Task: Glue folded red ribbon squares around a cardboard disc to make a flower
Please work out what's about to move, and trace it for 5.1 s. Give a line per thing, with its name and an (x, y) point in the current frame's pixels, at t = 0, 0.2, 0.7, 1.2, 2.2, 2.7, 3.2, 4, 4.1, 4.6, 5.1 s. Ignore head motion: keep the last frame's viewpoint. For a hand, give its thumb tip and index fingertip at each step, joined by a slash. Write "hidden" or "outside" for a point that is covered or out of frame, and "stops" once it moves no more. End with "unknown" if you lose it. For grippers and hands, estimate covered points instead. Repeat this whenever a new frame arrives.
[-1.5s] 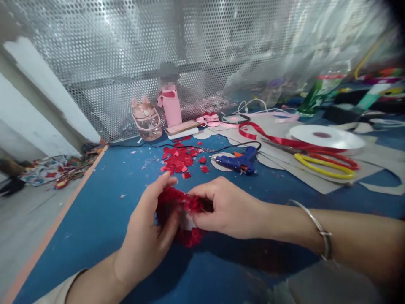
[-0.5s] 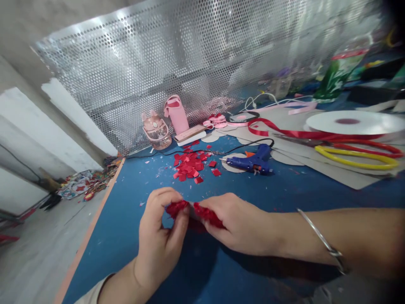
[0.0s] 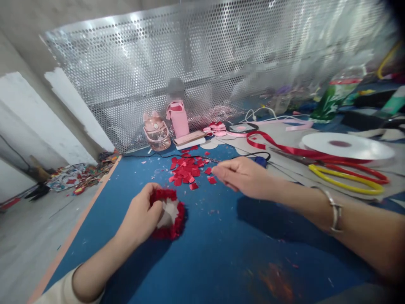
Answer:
blue hot glue gun: (252, 166) (252, 166) (253, 174) (254, 175) (254, 183) (254, 188) (258, 189) (259, 189) (261, 189) (245, 172) (244, 169)
red ribbon piece: hidden hidden hidden (209, 201) (224, 216) (229, 220) stops
small bunch of red ribbon squares: hidden hidden (196, 177) (223, 197) stops
left hand: (158, 203)/(163, 193) (151, 190)/(151, 180) (218, 201)/(209, 180) (197, 174)/(193, 166) (218, 232)/(222, 216) (217, 232)/(223, 214) (217, 232)/(223, 214) (216, 230)/(221, 213) (215, 229)/(221, 214) (215, 229)/(221, 218) (215, 229)/(221, 225)
right hand: (209, 168)/(227, 185) (230, 159)/(226, 160) (254, 164)/(235, 165) (259, 171)/(235, 169) unknown

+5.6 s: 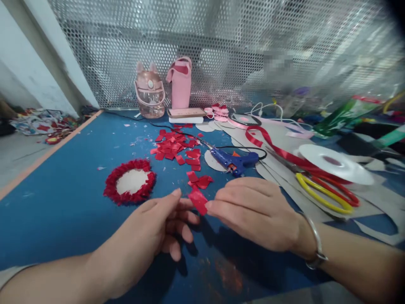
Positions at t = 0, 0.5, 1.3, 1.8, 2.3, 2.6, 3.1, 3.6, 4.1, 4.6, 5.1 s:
red ribbon piece: (199, 202) (195, 210) (199, 196) (196, 199) (194, 196) (190, 192) (188, 196) (190, 185) (195, 178) (190, 184) (189, 187)
left hand: (185, 189)/(197, 211) (200, 203)/(196, 235) (208, 213)/(201, 211) (201, 202)/(200, 211) (198, 193)/(191, 208) (193, 191)/(185, 196) (192, 195)/(187, 201) (180, 193)/(174, 172) (175, 201)/(177, 181) (174, 181)/(179, 189) (177, 205)/(181, 186)
right hand: (218, 209)/(210, 208) (200, 215)/(199, 214) (202, 196)/(209, 175) (198, 201)/(204, 178) (203, 189)/(206, 178) (220, 178)/(195, 161) (199, 193)/(184, 178) (197, 183)/(194, 166) (200, 177)/(200, 160) (197, 182)/(195, 167) (196, 184)/(194, 168)

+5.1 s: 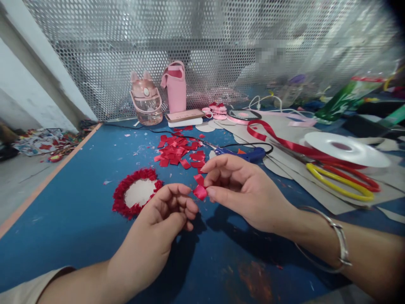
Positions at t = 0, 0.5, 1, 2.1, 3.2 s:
red ribbon piece: (201, 193) (200, 194) (199, 195) (197, 205) (198, 205)
left hand: (190, 214)/(191, 192) (192, 199)/(188, 192) (187, 191)/(187, 193) (195, 201)/(185, 188) (195, 209)/(202, 204)
right hand: (207, 190)/(203, 173) (206, 191)/(201, 175) (206, 191)/(201, 176) (204, 205)/(196, 205) (199, 207)/(199, 208)

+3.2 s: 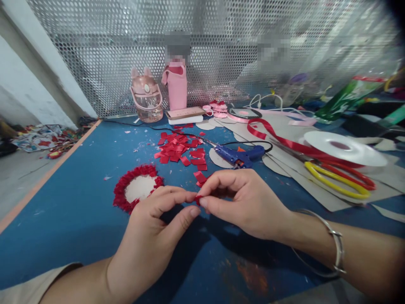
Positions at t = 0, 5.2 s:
blue hot glue gun: (239, 156) (239, 148)
right hand: (199, 202)/(199, 203) (246, 150)/(236, 142)

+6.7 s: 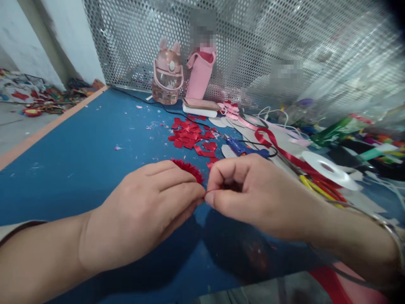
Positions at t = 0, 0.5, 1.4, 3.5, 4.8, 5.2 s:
cardboard disc with red ribbon petals: (185, 174) (185, 174) (179, 178) hidden (176, 158) (176, 158)
blue hot glue gun: (245, 149) (245, 149) (245, 149) (245, 149) (268, 147) (287, 151)
red ribbon piece: (205, 196) (204, 193) (196, 183) hidden hidden hidden
red ribbon piece: (211, 168) (211, 168) (211, 168) (211, 168) (211, 168) (204, 191)
left hand: (198, 199)/(203, 203) (207, 194)/(207, 209) (181, 202)/(192, 205) unknown
right hand: (207, 194)/(216, 205) (214, 187)/(206, 192) (203, 179)/(199, 188) (267, 141)/(258, 140) (257, 152)/(255, 148) (269, 165)/(261, 165)

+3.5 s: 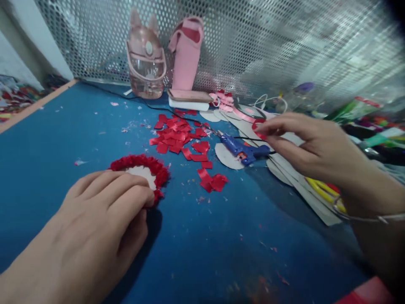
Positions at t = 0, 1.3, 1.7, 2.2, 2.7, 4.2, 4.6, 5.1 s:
blue hot glue gun: (244, 150) (262, 146) (294, 157) (282, 197) hidden (264, 203) (264, 204) (267, 206)
red ribbon piece: (204, 175) (204, 175) (203, 206) (203, 215) stops
right hand: (270, 140)/(259, 139) (256, 152)/(254, 147) (274, 173)/(263, 170) (270, 221)/(263, 212) unknown

